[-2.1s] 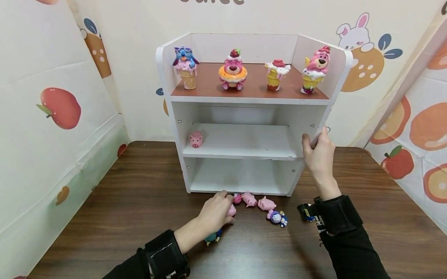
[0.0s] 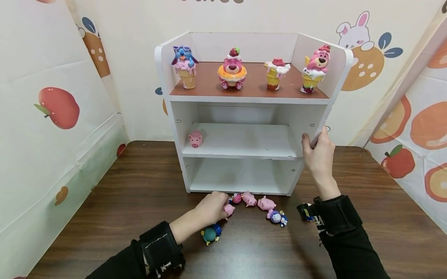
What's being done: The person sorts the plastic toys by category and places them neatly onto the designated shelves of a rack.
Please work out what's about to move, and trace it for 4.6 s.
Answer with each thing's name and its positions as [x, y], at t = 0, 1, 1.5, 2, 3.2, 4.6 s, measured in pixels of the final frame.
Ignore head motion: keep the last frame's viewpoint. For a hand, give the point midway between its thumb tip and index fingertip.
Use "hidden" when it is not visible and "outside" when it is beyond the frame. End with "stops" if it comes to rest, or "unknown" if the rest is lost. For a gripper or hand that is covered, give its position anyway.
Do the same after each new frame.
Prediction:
pink pig toy: [228, 210] [220, 208] [221, 209] [223, 201] [231, 150] [227, 140]
left hand: [226, 213] [224, 208] [223, 213] [227, 205] [235, 152] [229, 135]

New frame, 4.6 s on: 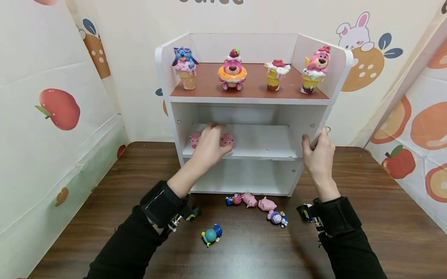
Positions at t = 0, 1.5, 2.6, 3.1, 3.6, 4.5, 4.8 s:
left hand: [230, 136] [178, 132] [180, 136] stops
right hand: [311, 130] [311, 132] [311, 147] [293, 172] [262, 196] [248, 202] [248, 203]

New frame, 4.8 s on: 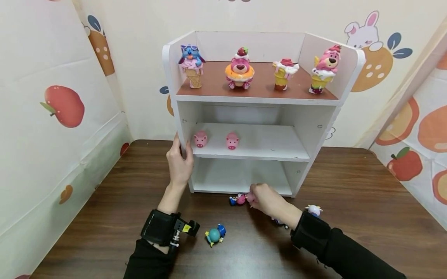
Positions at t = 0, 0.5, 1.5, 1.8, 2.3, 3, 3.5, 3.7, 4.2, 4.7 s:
pink pig toy: [251, 200] [252, 206] [253, 209] [254, 209] [257, 205] [269, 170] [269, 148] [268, 145] [266, 141] [265, 141]
right hand: [253, 203] [253, 205] [251, 213] [251, 214] [254, 210] [265, 173] [266, 150] [265, 146] stops

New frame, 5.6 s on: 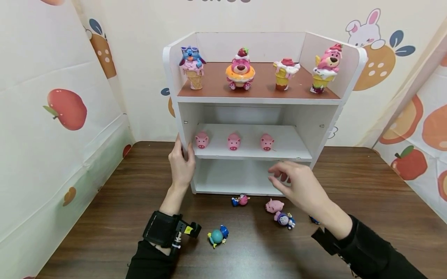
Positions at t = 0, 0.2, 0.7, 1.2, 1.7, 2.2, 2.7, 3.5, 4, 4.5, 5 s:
pink pig toy: [275, 206] [275, 206] [275, 206] [272, 206] [270, 207] [269, 206] [277, 200] [297, 158] [295, 147] stops
right hand: [271, 178] [273, 190] [276, 205] [274, 205] [269, 207] [269, 207] [275, 200] [293, 161] [295, 149] [295, 148] [293, 141]

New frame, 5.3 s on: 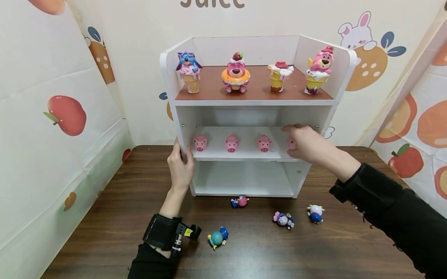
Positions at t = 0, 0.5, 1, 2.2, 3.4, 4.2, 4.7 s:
purple and white duck figurine: [283, 220] [283, 220] [283, 220] [281, 221] [278, 204] [278, 208] [279, 211]
right hand: [288, 142] [288, 157] [279, 193] [280, 220] [277, 207] [277, 213] [277, 215]

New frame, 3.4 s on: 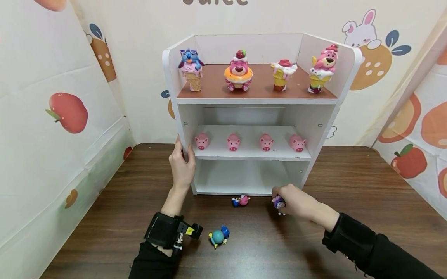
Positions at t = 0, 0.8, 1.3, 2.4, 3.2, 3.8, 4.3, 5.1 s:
purple and white duck figurine: [279, 203] [280, 208] [281, 211] [282, 193] [282, 183] [281, 183] [282, 182] [285, 182]
right hand: [279, 207] [278, 212] [279, 215] [280, 197] [285, 183] [285, 180] [285, 182] [308, 195]

